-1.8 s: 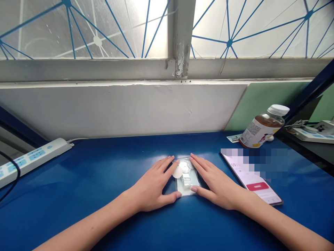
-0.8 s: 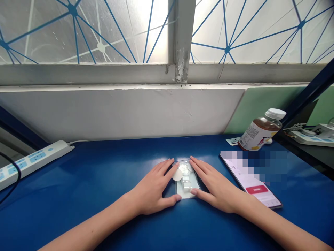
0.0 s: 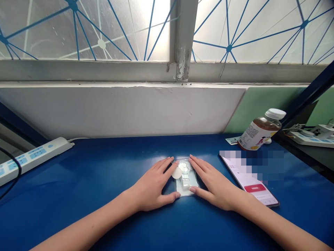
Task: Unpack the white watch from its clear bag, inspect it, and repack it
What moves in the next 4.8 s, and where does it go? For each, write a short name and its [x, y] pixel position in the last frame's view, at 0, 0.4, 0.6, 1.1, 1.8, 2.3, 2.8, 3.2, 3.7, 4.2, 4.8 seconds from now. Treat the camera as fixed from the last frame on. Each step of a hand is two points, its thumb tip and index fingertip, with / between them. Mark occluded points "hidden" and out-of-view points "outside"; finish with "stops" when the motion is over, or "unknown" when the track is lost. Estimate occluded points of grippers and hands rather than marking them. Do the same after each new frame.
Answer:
clear plastic bag with white card: [186, 179] [186, 179] [186, 179] [186, 179] [185, 178] [179, 176] [181, 180] stops

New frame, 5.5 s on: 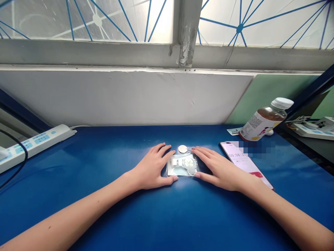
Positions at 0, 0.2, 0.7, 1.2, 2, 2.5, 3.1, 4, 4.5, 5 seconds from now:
left hand: [176, 180]/[176, 152] [176, 180]/[176, 153] [176, 178]/[174, 153] [173, 165]/[174, 152] [176, 179]/[174, 153] [176, 179]/[175, 152] [177, 177]/[174, 152] [179, 185]/[178, 158] [178, 182]/[177, 157] [177, 182]/[179, 160]
right hand: [195, 176]/[190, 151] [195, 176]/[191, 151] [196, 176]/[192, 151] [199, 161]/[193, 158] [198, 175]/[191, 152] [198, 180]/[191, 151] [198, 179]/[191, 150] [192, 171]/[185, 156] [195, 166]/[187, 155] [192, 169]/[186, 156]

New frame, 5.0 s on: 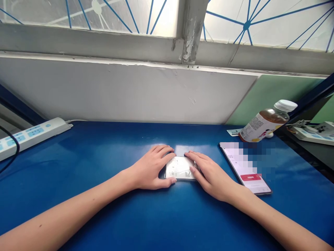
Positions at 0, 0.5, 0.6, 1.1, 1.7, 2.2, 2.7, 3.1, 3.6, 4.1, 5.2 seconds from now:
right hand: [191, 169]/[185, 155] [195, 169]/[182, 159] [196, 170]/[182, 159] [198, 171]/[184, 160] [197, 167]/[184, 159] [201, 162]/[193, 162] [195, 165]/[188, 159] [192, 168]/[191, 162] [191, 176]/[190, 172] [191, 171]/[187, 168] [191, 171]/[188, 168]

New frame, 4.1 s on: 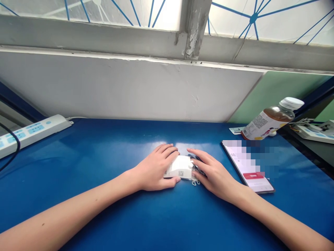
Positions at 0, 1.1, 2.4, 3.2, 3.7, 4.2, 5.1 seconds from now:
white watch: hidden hidden hidden hidden [193, 164] [195, 165] [200, 163]
right hand: [193, 170]/[189, 166] [193, 169]/[190, 166] [194, 169]/[190, 165] [193, 170]/[192, 166] [194, 169]/[194, 164] [200, 169]/[202, 165] [199, 168]/[201, 162]

